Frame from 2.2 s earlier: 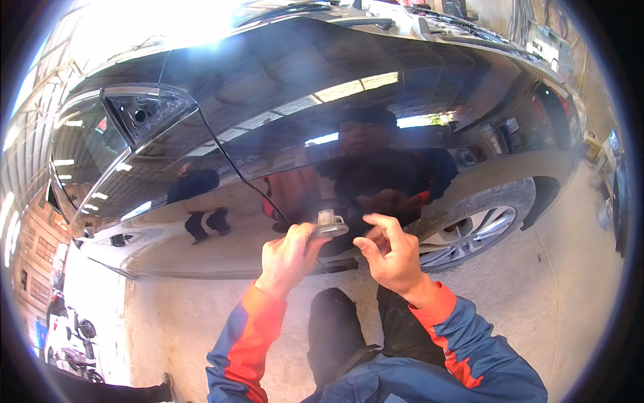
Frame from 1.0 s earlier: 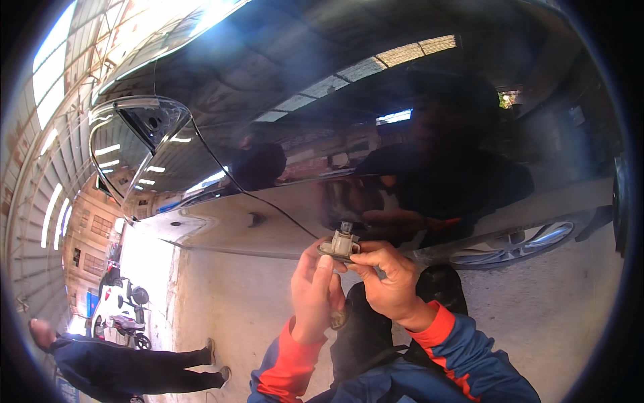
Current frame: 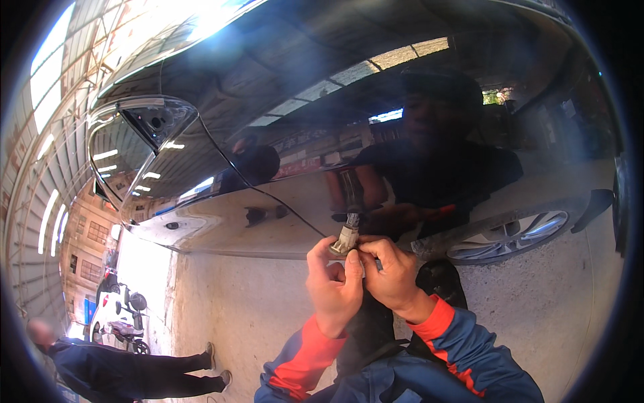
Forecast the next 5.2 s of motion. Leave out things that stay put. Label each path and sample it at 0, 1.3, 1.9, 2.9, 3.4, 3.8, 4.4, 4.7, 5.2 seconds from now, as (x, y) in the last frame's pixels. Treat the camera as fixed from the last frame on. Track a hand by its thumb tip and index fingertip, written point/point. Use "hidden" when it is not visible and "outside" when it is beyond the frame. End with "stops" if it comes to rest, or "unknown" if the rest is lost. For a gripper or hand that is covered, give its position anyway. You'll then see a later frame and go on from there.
oval side marker light with socket: (343, 245) (341, 245) (343, 247) (345, 248) (346, 249) (349, 249) (350, 248) (351, 244) (358, 239)
left hand: (351, 256)/(332, 239) (348, 259)/(333, 237) (352, 257)/(331, 239) (334, 255)/(332, 243) (331, 255)/(333, 246) (340, 258)/(335, 245) (349, 258)/(337, 251) (351, 254)/(338, 245) (354, 249)/(345, 238)
right hand: (361, 250)/(363, 248) (351, 253)/(350, 247) (368, 256)/(357, 247) (362, 261)/(365, 249) (364, 259)/(367, 248) (360, 259)/(362, 249) (365, 253)/(366, 248) (365, 255)/(365, 247) (369, 250)/(370, 240)

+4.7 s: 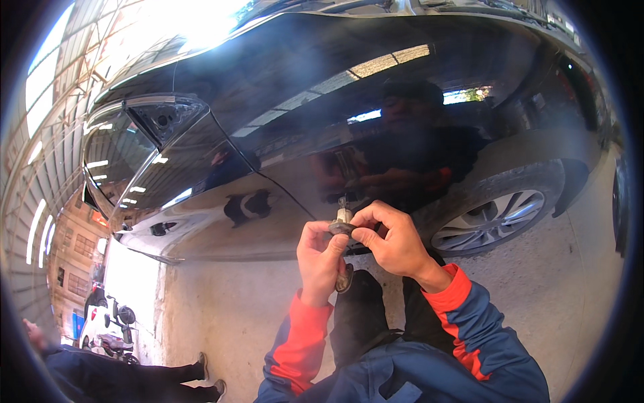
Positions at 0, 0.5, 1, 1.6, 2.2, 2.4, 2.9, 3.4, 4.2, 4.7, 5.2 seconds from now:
oval side marker light with socket: (342, 225) (349, 219) (357, 217) (358, 218) (357, 215) (355, 219) (352, 217) (341, 215) (333, 219) (325, 218) (320, 220)
yellowed oval side marker light: (344, 279) (346, 274) (351, 274) (346, 278) (342, 279) (341, 278) (349, 278) (346, 280) (337, 282) (330, 276) (328, 276)
left hand: (342, 233)/(331, 228) (345, 228)/(336, 221) (353, 227)/(345, 217) (360, 229)/(350, 217) (355, 225)/(345, 214) (350, 228)/(343, 218) (345, 225)/(340, 217) (330, 221)/(332, 213) (317, 225)/(323, 213) (307, 219)/(311, 203) (302, 218)/(311, 205)
right hand: (355, 233)/(355, 225) (359, 228)/(359, 219) (368, 225)/(368, 218) (364, 224)/(366, 215) (365, 218)/(364, 207) (371, 223)/(366, 215) (364, 230)/(361, 214) (360, 235)/(362, 215) (349, 231)/(349, 220) (345, 229)/(339, 218) (338, 228)/(329, 218)

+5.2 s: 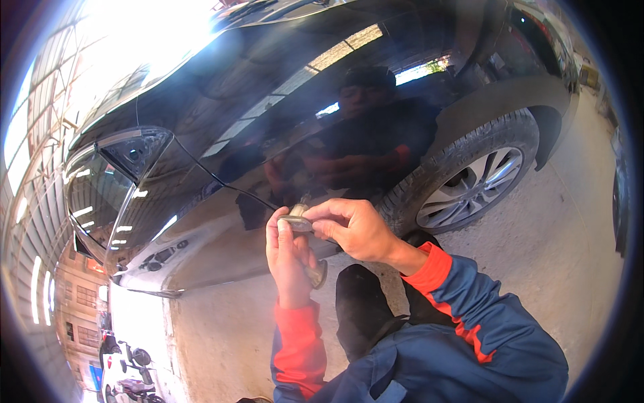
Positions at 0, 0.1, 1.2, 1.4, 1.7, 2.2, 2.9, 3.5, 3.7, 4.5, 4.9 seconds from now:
oval side marker light with socket: (297, 221) (297, 221) (299, 220) (300, 220) (302, 219) (304, 216) (303, 216) (304, 216) (305, 215) (318, 220) (309, 218)
yellowed oval side marker light: (317, 274) (319, 273) (322, 272) (323, 270) (326, 269) (327, 266) (329, 267) (331, 268) (329, 267) (327, 270) (323, 270)
left hand: (279, 222)/(286, 209) (284, 222)/(288, 209) (287, 224)/(287, 210) (288, 224)/(287, 210) (293, 221)/(288, 209) (299, 220)/(291, 208) (291, 217)/(290, 207) (294, 219)/(291, 209) (297, 218)/(289, 207) (302, 228)/(297, 222) (296, 231)/(292, 222)
right hand: (315, 225)/(304, 217) (319, 224)/(307, 218) (321, 223)/(316, 217) (323, 223)/(319, 217) (326, 223)/(325, 217) (326, 223)/(327, 215) (326, 226)/(322, 218) (320, 223)/(319, 215) (322, 219)/(322, 215) (333, 223)/(336, 218) (326, 223)/(326, 215)

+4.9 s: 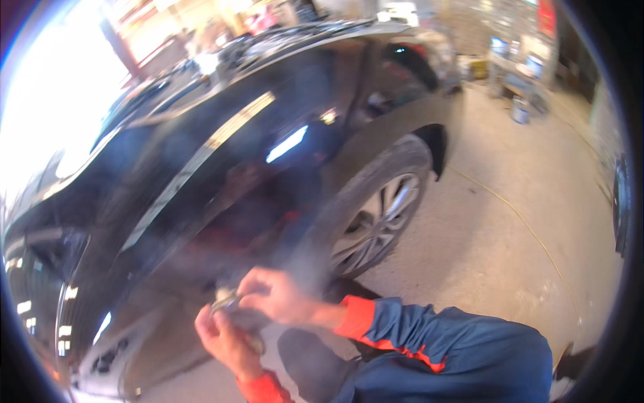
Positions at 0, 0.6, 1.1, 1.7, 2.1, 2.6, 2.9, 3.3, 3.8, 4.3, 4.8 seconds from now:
oval side marker light with socket: (225, 300) (233, 295) (233, 295) (225, 299) (230, 298) (235, 289) (236, 285) (236, 278) stops
yellowed oval side marker light: (256, 344) (258, 343) (260, 343) (257, 345) (257, 345) (261, 341) (261, 338) (260, 332) (256, 330) hidden hidden
left hand: (218, 314)/(212, 307) (223, 311)/(221, 306) (221, 309)/(222, 307) (209, 310)/(216, 304) (215, 310)/(218, 308) (224, 303)/(222, 298) (224, 300)/(223, 295) (225, 291)/(225, 288) (227, 289)/(225, 287) (223, 290)/(218, 292) (223, 289)/(220, 291)
right hand: (241, 302)/(239, 294) (248, 293)/(245, 289) (247, 293)/(246, 284) (240, 302)/(234, 287) (242, 295)/(236, 286) (250, 284)/(245, 277) (251, 281)/(247, 275) (251, 273)/(248, 265) (254, 272)/(252, 265) stops

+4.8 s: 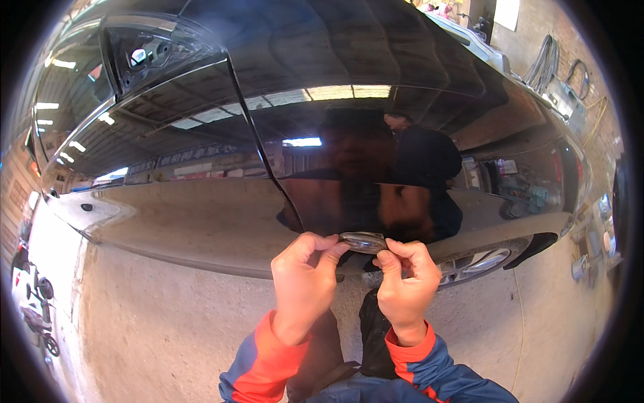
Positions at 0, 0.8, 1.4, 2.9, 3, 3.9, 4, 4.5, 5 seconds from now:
left hand: (340, 243)/(335, 243) (330, 246)/(324, 246) (320, 248)/(316, 249) (336, 245)/(332, 255) (337, 244)/(333, 255) (330, 240)/(318, 250) stops
right hand: (381, 251)/(387, 245) (381, 248)/(386, 246) (373, 253)/(383, 250) (373, 256)/(385, 254) (373, 256)/(386, 254) (380, 253)/(387, 249) (379, 251)/(387, 249) (377, 247)/(388, 266) (344, 350)/(354, 339)

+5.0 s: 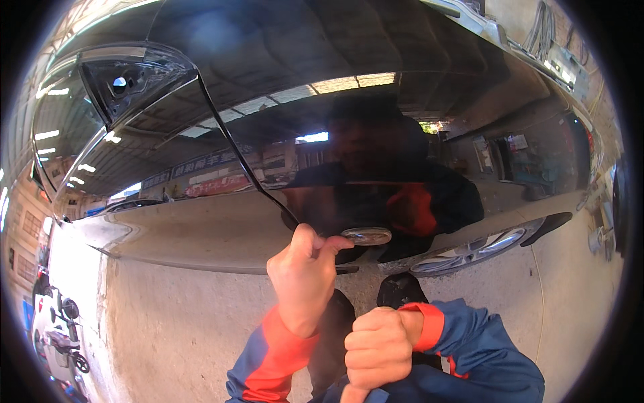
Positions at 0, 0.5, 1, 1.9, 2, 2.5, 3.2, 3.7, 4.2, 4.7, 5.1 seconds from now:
oval side marker light with socket: (366, 237) (366, 236) (366, 236) (371, 233) (369, 237) (388, 269) (373, 283) (355, 280) (349, 279) (352, 275) (352, 274)
left hand: (334, 236)/(319, 251) (341, 247)/(322, 262) (342, 310)/(332, 323) (341, 325)/(335, 336) (337, 327)/(333, 338) (337, 330)/(333, 341) (344, 307)/(329, 284) (357, 291)/(339, 266) (350, 287)/(331, 266) (346, 283)/(341, 263) (350, 280)/(343, 266)
right hand: (347, 349)/(360, 336) (327, 304)/(341, 303) (297, 281)/(329, 280) (377, 234)/(367, 225) (375, 235)/(365, 228) (385, 256)/(387, 256) (364, 288)/(382, 275) (362, 291)/(364, 285) (371, 295)/(365, 284) (368, 296)/(367, 284) (368, 291)/(369, 278)

